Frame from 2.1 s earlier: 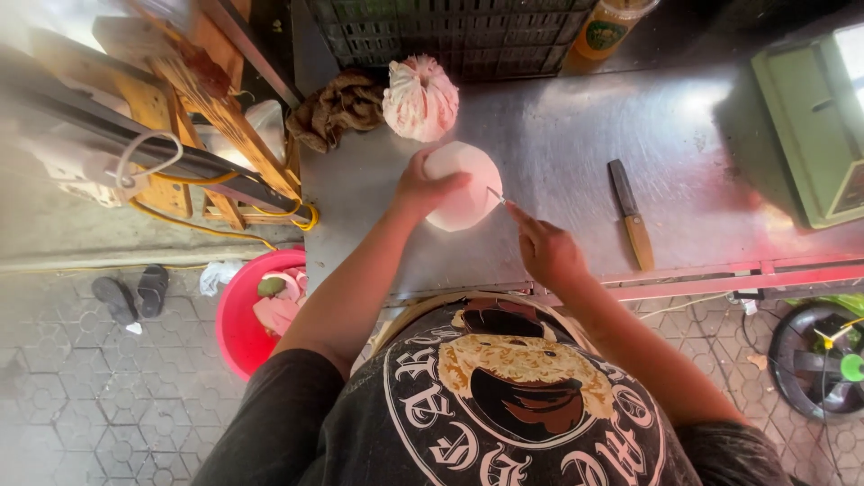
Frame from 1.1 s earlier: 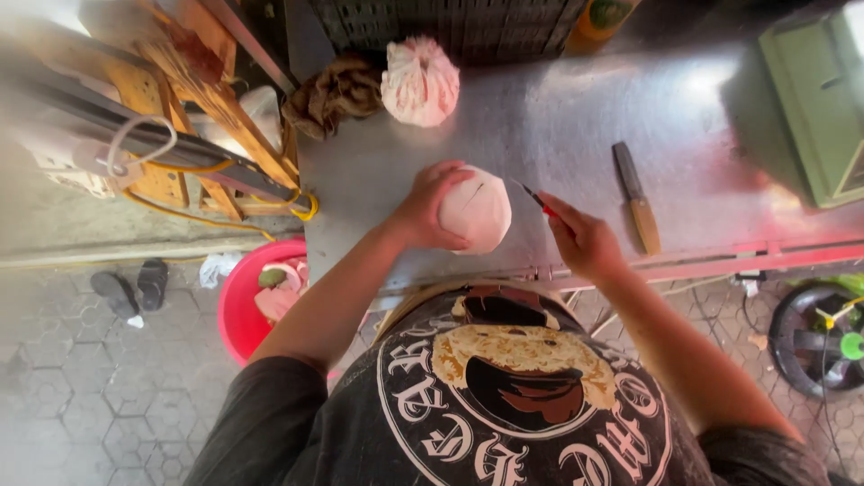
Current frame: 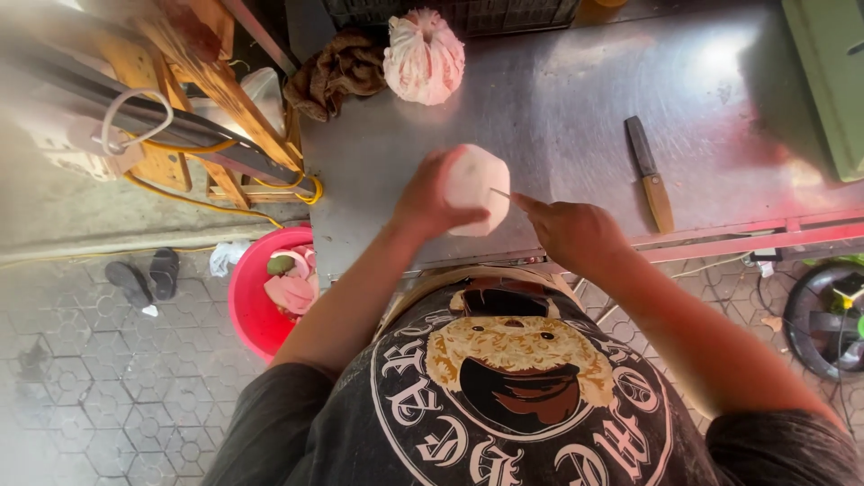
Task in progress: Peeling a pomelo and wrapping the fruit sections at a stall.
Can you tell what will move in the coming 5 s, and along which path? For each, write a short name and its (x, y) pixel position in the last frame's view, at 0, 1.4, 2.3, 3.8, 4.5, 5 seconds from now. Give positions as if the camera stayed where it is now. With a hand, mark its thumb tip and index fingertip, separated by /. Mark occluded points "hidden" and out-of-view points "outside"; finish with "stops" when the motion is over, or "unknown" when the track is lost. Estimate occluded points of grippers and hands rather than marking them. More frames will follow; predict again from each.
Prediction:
pale pomelo with thick pith: (471, 190) (447, 164) (466, 199) (443, 166) (472, 190) (478, 183)
small red-handled knife: (510, 197) (531, 206) (498, 190) (510, 215) (557, 208) (493, 189)
left hand: (482, 219)/(462, 146) (445, 158)/(402, 133) (483, 240)/(448, 163) (436, 163)/(417, 137) (457, 228)/(465, 154) (486, 223)/(462, 140)
right hand: (530, 220)/(511, 193) (530, 219)/(530, 189) (522, 206)/(502, 184) (518, 227)/(526, 191) (558, 225)/(557, 201) (521, 213)/(499, 184)

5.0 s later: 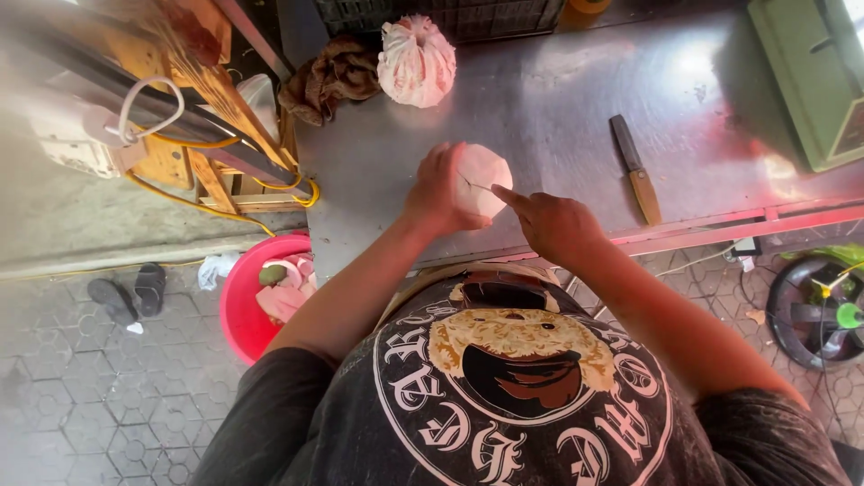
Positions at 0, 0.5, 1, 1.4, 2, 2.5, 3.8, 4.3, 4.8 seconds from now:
pale pomelo with thick pith: (475, 185) (467, 175) (443, 158) (438, 157) (474, 201) (468, 200) (456, 183) (467, 199) (465, 199)
small red-handled knife: (491, 190) (498, 178) (489, 176) (492, 194) (499, 197) (478, 193) (550, 202) (489, 194) (468, 186)
left hand: (484, 224)/(459, 143) (476, 196)/(444, 127) (443, 152)/(407, 125) (441, 155)/(407, 134) (484, 250)/(455, 159) (479, 241)/(453, 157) (452, 196)/(431, 150) (484, 252)/(453, 160) (484, 228)/(442, 163)
right hand: (519, 214)/(496, 185) (524, 208)/(500, 178) (505, 203)/(490, 173) (512, 218)/(500, 190) (529, 216)/(506, 188) (516, 210)/(485, 189) (547, 217)/(543, 190) (518, 213)/(492, 186) (504, 200)/(475, 183)

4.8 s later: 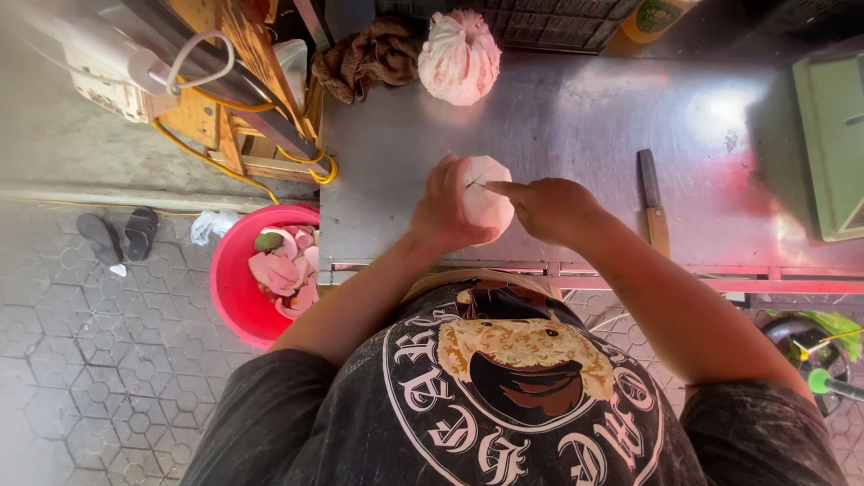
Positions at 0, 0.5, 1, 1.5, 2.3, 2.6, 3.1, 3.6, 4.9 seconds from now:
pale pomelo with thick pith: (479, 198) (457, 171) (442, 158) (472, 208) (469, 206) (453, 185) (438, 164) (489, 213) (467, 225)
small red-handled knife: (485, 186) (500, 189) (486, 203) (531, 206) (492, 199) (490, 198) (534, 204) (567, 208) (585, 214)
left hand: (492, 231)/(463, 159) (460, 168)/(435, 133) (424, 129)/(437, 139) (457, 249)/(476, 169) (475, 237)/(460, 162) (459, 197)/(431, 140) (418, 140)/(432, 147) (498, 254)/(485, 179) (459, 188)/(444, 197)
right hand: (519, 206)/(492, 185) (512, 211)/(504, 182) (496, 221)/(494, 193) (535, 212)/(524, 184) (511, 216)/(490, 192) (505, 220)/(491, 191) (494, 227)/(488, 202) (572, 214)/(570, 204) (471, 260)/(483, 182)

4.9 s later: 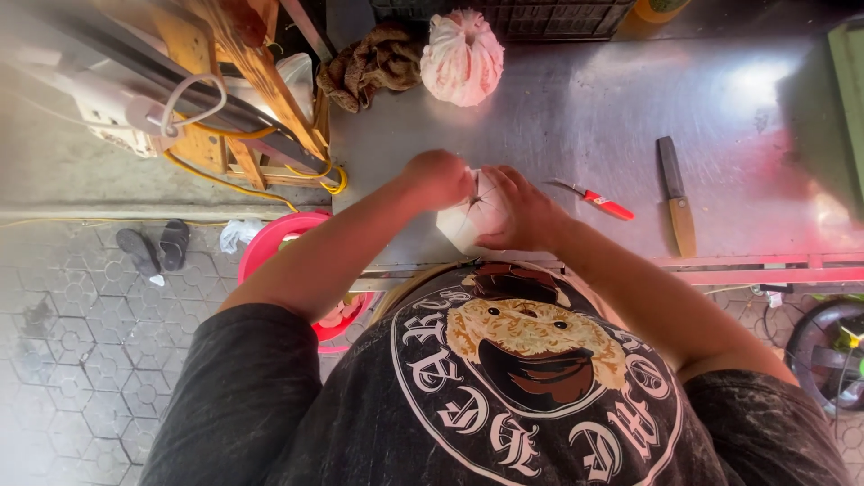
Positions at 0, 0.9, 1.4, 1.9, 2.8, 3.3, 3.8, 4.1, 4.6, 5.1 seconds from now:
pale pomelo with thick pith: (477, 213) (473, 207) (523, 216) (493, 212) (485, 224) (512, 210) (530, 219) (487, 206) stops
strip of pomelo pith: hidden (445, 198) (395, 181) (415, 159) stops
strip of pomelo pith: hidden hidden hidden hidden (469, 196) (458, 188) (435, 196) (425, 194) (398, 187) (398, 187)
left hand: (467, 177)/(453, 187) (438, 188)/(437, 189) (376, 177)/(368, 183) (494, 214)/(501, 163) (476, 196)/(469, 187) (436, 182)/(428, 190) (414, 169)/(401, 164) (441, 187)/(413, 125) (477, 201)/(467, 178) (472, 185)/(467, 174)
right hand: (482, 248)/(490, 169) (471, 244)/(476, 172) (533, 254)/(549, 184) (495, 248)/(507, 164) (460, 249)/(472, 159) (505, 250)/(524, 178) (527, 258)/(566, 188) (482, 240)/(521, 167) (478, 251)/(506, 172) (493, 245)/(503, 164)

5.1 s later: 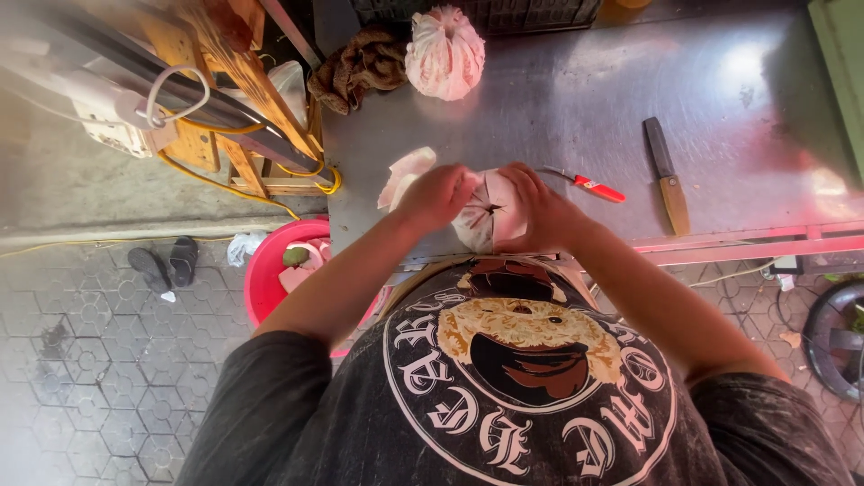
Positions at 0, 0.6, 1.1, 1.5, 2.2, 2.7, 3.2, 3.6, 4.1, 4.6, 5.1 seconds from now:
pale pomelo with thick pith: (490, 211) (494, 217) (497, 221) (548, 227) (491, 221) (506, 227) (540, 226) (510, 223) (487, 220) (482, 223) (486, 230)
strip of pomelo pith: (468, 180) (463, 179) (458, 179) (455, 208) (445, 174) (436, 172) (441, 165) (460, 168) (436, 165) stops
strip of pomelo pith: hidden hidden hidden hidden (475, 193) (465, 201) (483, 199) (465, 179) (458, 168) stops
left hand: (473, 191)/(468, 180) (452, 195)/(445, 203) (467, 192)/(470, 189) (439, 196)/(432, 193) (476, 207)/(486, 179) (469, 185)/(453, 157) (448, 185)/(444, 171) (457, 193)/(444, 162) (490, 212)/(487, 191) (467, 203)/(458, 201) (481, 216)/(455, 219)
right hand: (496, 249)/(501, 168) (488, 246)/(511, 178) (496, 250)/(519, 185) (544, 265)/(586, 211) (490, 258)/(514, 182) (513, 261)/(531, 185) (536, 259)/(562, 192) (504, 260)/(539, 180) (492, 257)/(491, 176) (487, 256)/(481, 181) (488, 260)/(485, 192)

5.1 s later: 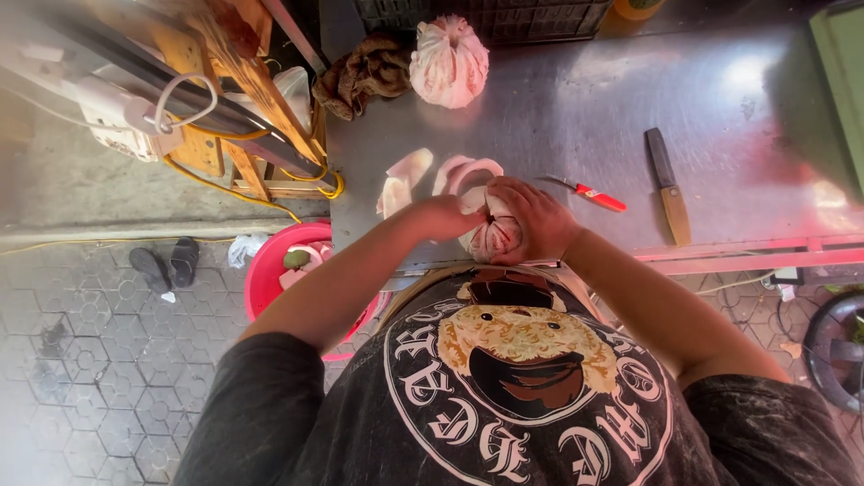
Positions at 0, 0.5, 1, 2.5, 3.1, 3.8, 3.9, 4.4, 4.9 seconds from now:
pale pomelo with thick pith: (493, 227) (498, 222) (495, 216) (494, 222) (508, 214) (497, 212) stops
strip of pomelo pith: (474, 200) (487, 195) (484, 185) (415, 166) stops
left hand: (488, 213)/(461, 216) (468, 208)/(461, 206) (485, 188)/(478, 178) (494, 209)/(481, 161) (501, 214)/(500, 174) (477, 205)/(486, 175) (479, 203)/(487, 171) (475, 205)/(473, 182) (479, 198)/(472, 188)
right hand: (494, 258)/(493, 189) (504, 255)/(511, 188) (480, 243)/(505, 161) (501, 236)/(538, 184) (564, 189)/(581, 167) (491, 231)/(504, 168) (494, 229)/(505, 167) (499, 230)/(494, 167) (502, 225)/(496, 161)

